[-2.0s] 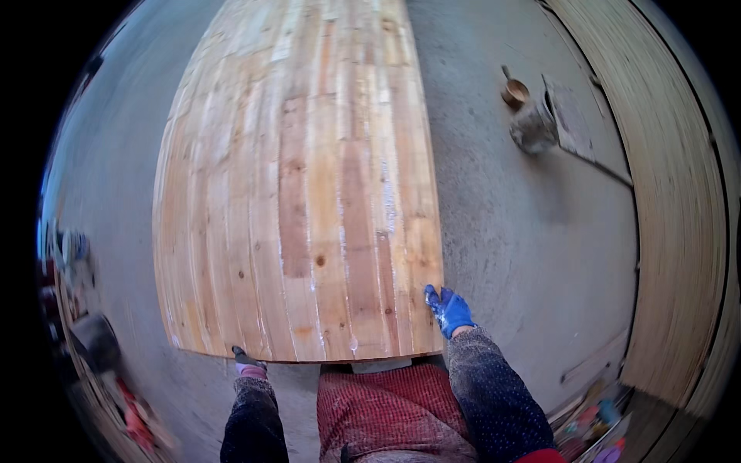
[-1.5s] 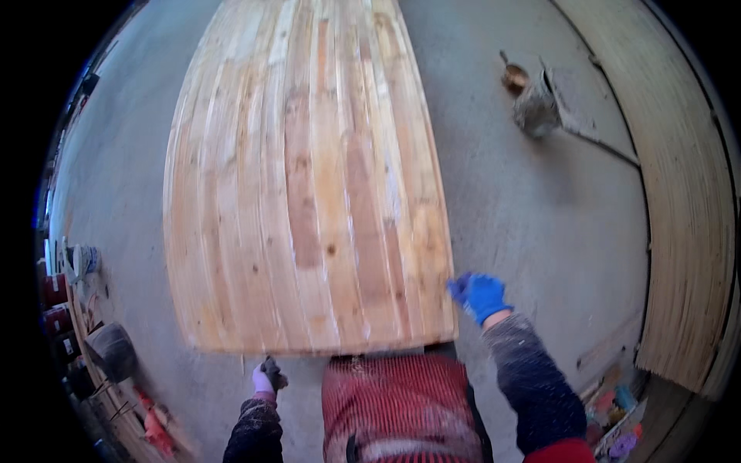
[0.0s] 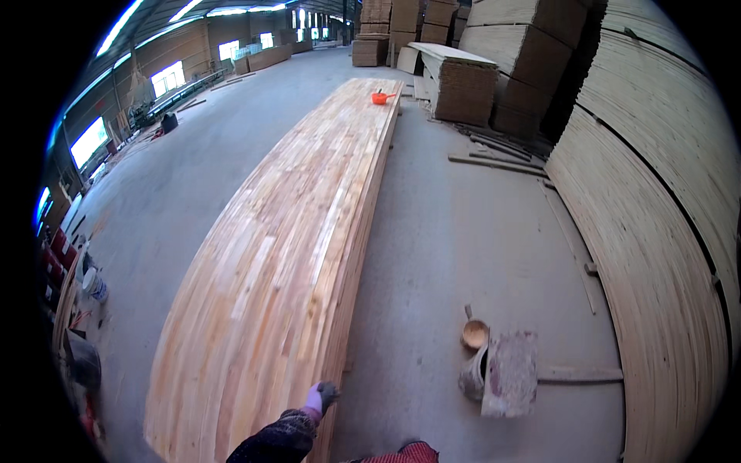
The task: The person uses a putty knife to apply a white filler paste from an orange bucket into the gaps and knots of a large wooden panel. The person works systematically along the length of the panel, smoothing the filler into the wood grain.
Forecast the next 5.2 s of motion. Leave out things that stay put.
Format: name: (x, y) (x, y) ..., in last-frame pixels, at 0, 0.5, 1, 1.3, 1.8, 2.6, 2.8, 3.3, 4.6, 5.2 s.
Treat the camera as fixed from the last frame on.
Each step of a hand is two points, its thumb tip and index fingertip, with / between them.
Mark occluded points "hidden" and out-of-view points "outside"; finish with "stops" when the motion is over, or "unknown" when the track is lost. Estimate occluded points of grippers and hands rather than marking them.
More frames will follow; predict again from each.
large wooden panel: (303, 220) (303, 220) (303, 220) (303, 220) (303, 220) (303, 220) (303, 220) (377, 93) stops
left hand: (332, 384)/(338, 387) (350, 289)/(354, 296) (411, 137)/(412, 141) (406, 133)/(407, 135) (405, 106)/(407, 109) (403, 96)/(404, 96) (401, 98)/(402, 98) (401, 99)/(402, 103) (401, 101)/(401, 103) (400, 94)/(399, 99)
right hand: (470, 448)/(468, 451) (497, 291)/(498, 295) (477, 197)/(476, 201) (482, 164)/(481, 167) (466, 122)/(465, 124) (419, 79)/(419, 82) (416, 82)/(416, 84) (406, 86)/(406, 89) stops

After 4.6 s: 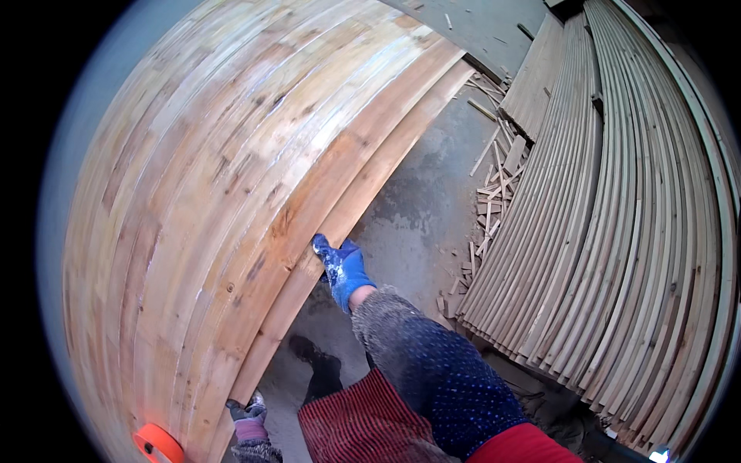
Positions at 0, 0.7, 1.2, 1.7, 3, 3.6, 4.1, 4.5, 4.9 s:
large wooden panel: (174, 203) (177, 217) (167, 224) (217, 190) (222, 203) (163, 320) stops
putty knife with dark handle: (152, 450) (152, 450) (152, 450) (152, 450) (152, 450) (145, 443) (139, 437) (135, 432) (122, 411)
left hand: (231, 396)/(236, 388) (220, 401)/(224, 386) (259, 412)/(271, 417) (239, 352)/(255, 352) (236, 340)/(244, 333) outside outside (185, 462)/(185, 450) outside
right hand: (313, 239)/(317, 235) (311, 237)/(314, 234) (440, 261)/(435, 262) (464, 43)/(460, 50) (454, 44)/(453, 56) (478, 117)/(478, 124) (299, 330)/(307, 321) (303, 403)/(315, 394) (242, 390)/(229, 355)

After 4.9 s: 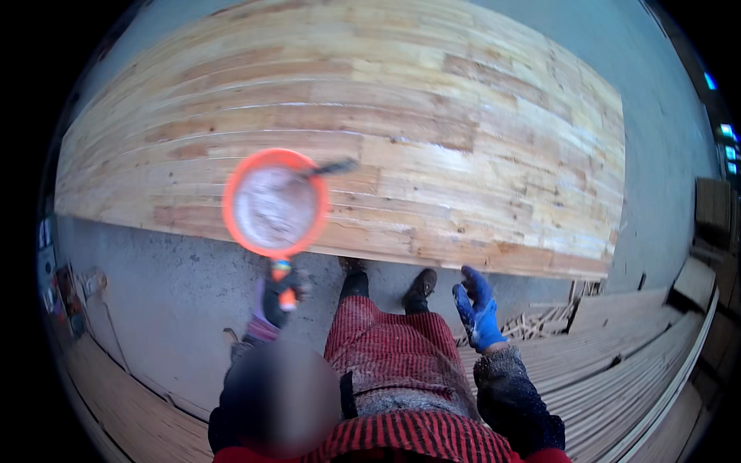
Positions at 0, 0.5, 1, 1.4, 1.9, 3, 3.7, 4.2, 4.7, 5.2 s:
orange bucket with handle: (276, 203) (448, 237) (496, 243) (542, 265) (567, 300) (522, 352) (516, 362) (512, 360) (502, 365) (496, 366)
putty knife with dark handle: (322, 170) (478, 239) (530, 261) (565, 260) (591, 301) (502, 262) (505, 255) (505, 253) (494, 266) (497, 260)
left hand: (291, 271)/(290, 264) (453, 311)/(439, 290) (505, 312)/(492, 297) (553, 314)/(537, 302) (580, 325)/(568, 318) (549, 352)/(540, 347) (546, 356)/(540, 353) (544, 356)/(535, 352) (535, 360)/(528, 357) (530, 363)/(524, 359)
right hand: (457, 291)/(467, 272) (482, 262)/(480, 235) (535, 270)/(523, 256) (564, 258)/(550, 254) (598, 290)/(584, 289) (517, 257)/(503, 252) (531, 249)/(513, 245) (526, 247)/(512, 244) (507, 263)/(498, 259) (513, 264)/(500, 258)

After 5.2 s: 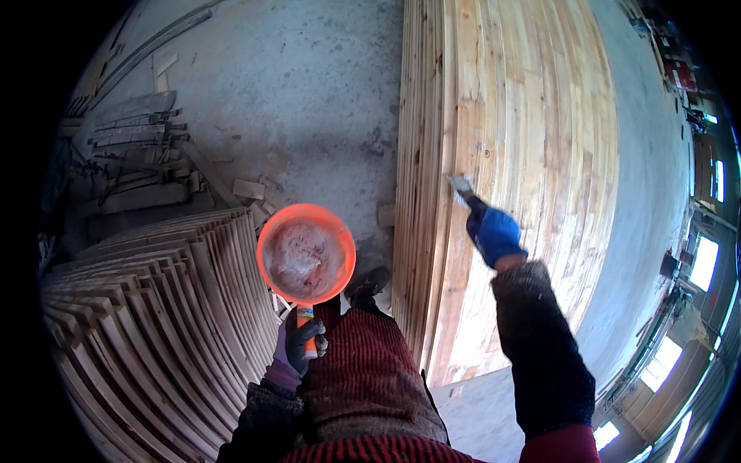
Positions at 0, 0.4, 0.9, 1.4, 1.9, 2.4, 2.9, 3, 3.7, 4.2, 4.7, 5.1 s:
orange bucket with handle: (306, 253) (319, 251) (362, 262) (389, 307) (449, 305) (484, 331) (375, 242) (344, 222) (313, 96) (314, 61) outside outside
putty knife with dark handle: (469, 197) (485, 207) (482, 363) (495, 334) (470, 384) (489, 392) (509, 358) (509, 354) (498, 308) (517, 288) (515, 185) (505, 113)
left hand: (315, 324)/(312, 312) (318, 321)/(315, 314) (333, 334)/(329, 323) (354, 366)/(348, 359) (398, 353)/(391, 349) (449, 366)/(443, 362) (349, 293)/(344, 299) (324, 270)/(319, 278) (282, 132)/(274, 142) (290, 80)/(286, 96) outside/(280, 1) outside/(237, 1)
right hand: (472, 217)/(470, 202) (488, 225)/(484, 217) (476, 379)/(481, 366) (481, 354)/(493, 340) (458, 396)/(468, 388) (477, 403)/(486, 395) (494, 376)/(504, 366) (495, 372)/(505, 363) (481, 326)/(492, 318) (501, 304)/(512, 299) (497, 199)/(509, 199) (494, 123)/(506, 123)

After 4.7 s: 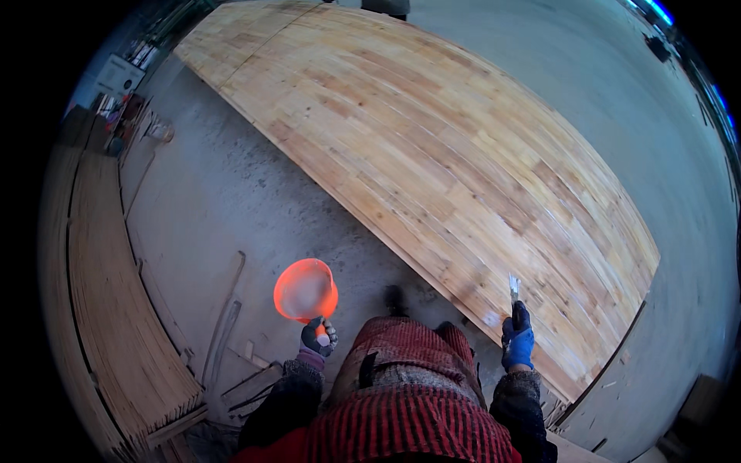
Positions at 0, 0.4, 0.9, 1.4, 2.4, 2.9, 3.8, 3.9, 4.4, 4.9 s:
orange bucket with handle: (306, 291) (275, 312) (237, 291) (188, 212) (184, 135) (196, 131) (194, 130) (195, 129) (191, 126) (186, 116)
putty knife with dark handle: (515, 299) (478, 262) (379, 182) (292, 119) (269, 96) (280, 79) (278, 83) (277, 85) (271, 90) (263, 95)
left hand: (319, 318)/(321, 324) (289, 328)/(294, 331) (253, 305)/(251, 307) (193, 224)/(196, 227) (177, 146)/(180, 149) (185, 142)/(188, 145) (186, 142)/(188, 144) (186, 141)/(188, 144) (185, 137)/(186, 140) (182, 127)/(183, 130)
right hand: (510, 322)/(518, 308) (477, 283)/(483, 267) (374, 204)/(381, 190) (290, 131)/(296, 121) (263, 102)/(270, 98) (273, 85)/(280, 86) (273, 88)/(278, 90) (272, 90)/(276, 93) (265, 95)/(272, 93) (257, 101)/(265, 96)

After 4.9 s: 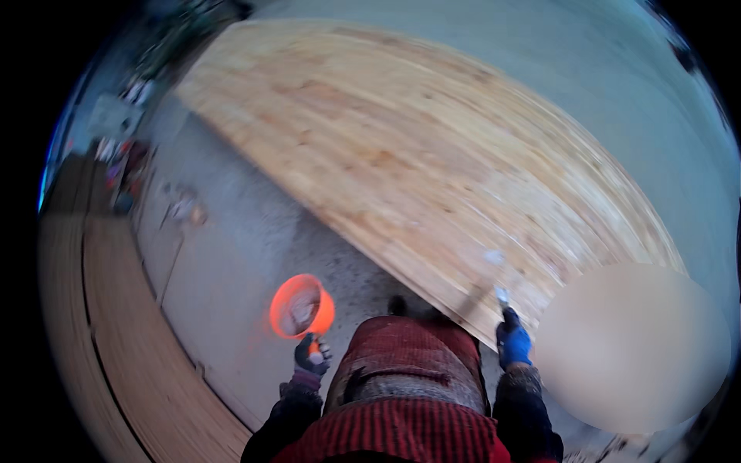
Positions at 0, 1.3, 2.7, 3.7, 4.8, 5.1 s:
orange bucket with handle: (301, 307) (206, 274) (216, 119) stops
putty knife with dark handle: (505, 306) (268, 154) (285, 97) (277, 96) (282, 92) (254, 125)
left hand: (310, 335)/(316, 340) (208, 280)/(212, 282) (198, 136)/(200, 137) (202, 139)/(205, 140) stops
right hand: (505, 323)/(509, 309) (268, 165)/(273, 156) (282, 99)/(284, 101) (274, 99)/(278, 100) (275, 101)/(281, 100) (247, 133)/(254, 126)

